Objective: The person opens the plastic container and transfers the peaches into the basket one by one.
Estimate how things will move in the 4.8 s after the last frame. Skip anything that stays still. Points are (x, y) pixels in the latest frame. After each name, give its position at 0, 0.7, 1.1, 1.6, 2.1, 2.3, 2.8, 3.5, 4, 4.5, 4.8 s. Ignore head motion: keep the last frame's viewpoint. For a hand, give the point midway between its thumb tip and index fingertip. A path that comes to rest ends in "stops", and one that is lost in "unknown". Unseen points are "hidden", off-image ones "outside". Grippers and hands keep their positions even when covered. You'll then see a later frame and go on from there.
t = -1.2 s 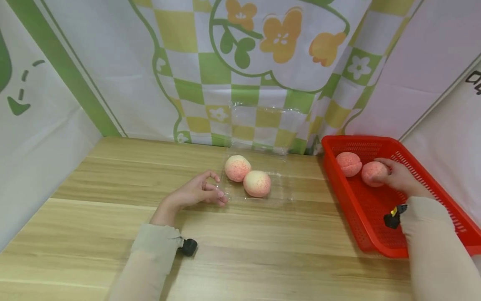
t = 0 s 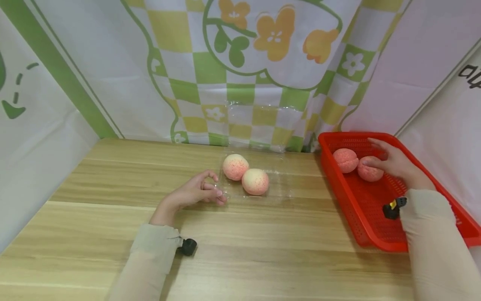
right hand: (356, 151) (342, 133) (320, 123) (284, 134) (262, 156) (257, 162) (249, 172) (248, 176) (246, 180) stops

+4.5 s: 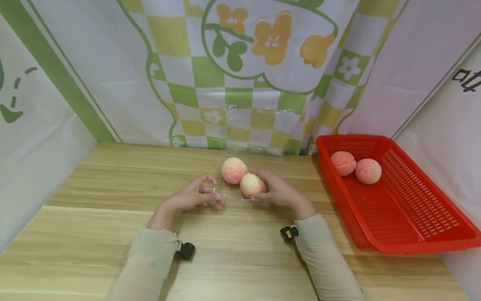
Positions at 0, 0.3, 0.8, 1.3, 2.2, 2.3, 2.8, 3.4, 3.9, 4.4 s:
yellow-pink peach: (253, 186) (254, 185) (254, 186) (255, 183) (257, 179) (258, 178) (264, 172) (278, 166) (287, 161) (293, 154)
right hand: (243, 183) (244, 184) (243, 184) (244, 182) (248, 178) (249, 178) (256, 172) (268, 165) (277, 161) (284, 154)

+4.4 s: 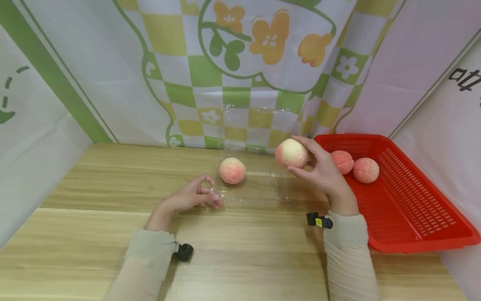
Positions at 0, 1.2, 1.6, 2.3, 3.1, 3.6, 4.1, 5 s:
yellow-pink peach: (292, 154) (335, 132) (352, 135) (365, 151) (357, 172) (354, 177) (353, 181) (353, 184)
right hand: (283, 153) (324, 132) (341, 135) (353, 150) (344, 170) (341, 174) (339, 178) (338, 179)

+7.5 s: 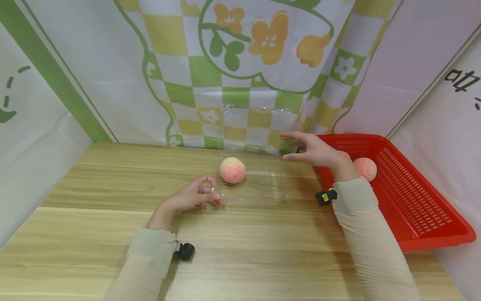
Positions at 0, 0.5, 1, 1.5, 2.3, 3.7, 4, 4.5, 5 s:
yellow-pink peach: (232, 171) (232, 171) (232, 171) (232, 171) (231, 178) (236, 180) (241, 174) (247, 168) (251, 165)
right hand: (275, 147) (252, 159) (238, 167) (230, 168) (220, 175) (224, 178) (229, 172) (234, 168) (239, 164)

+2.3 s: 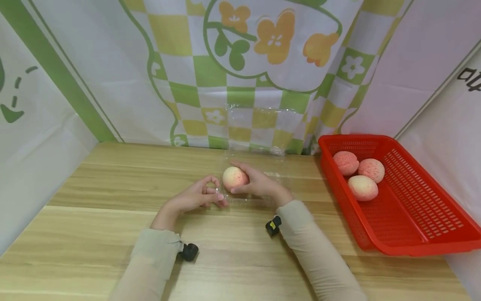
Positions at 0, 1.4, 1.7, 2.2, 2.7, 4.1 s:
yellow-pink peach: (235, 179) (240, 180) (245, 175) (251, 169) (256, 165) (301, 133)
right hand: (224, 175) (228, 178) (233, 173) (238, 169) (243, 165) (287, 131)

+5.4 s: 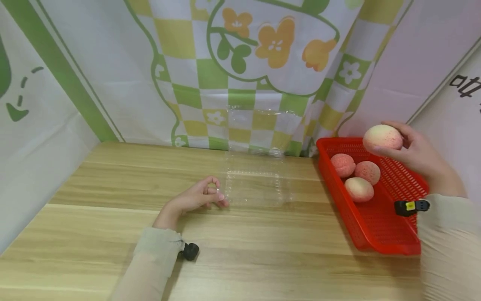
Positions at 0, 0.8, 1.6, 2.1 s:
yellow-pink peach: (383, 140) (390, 162) (386, 183) (387, 187)
right hand: (368, 139) (373, 158) (370, 177) (372, 182)

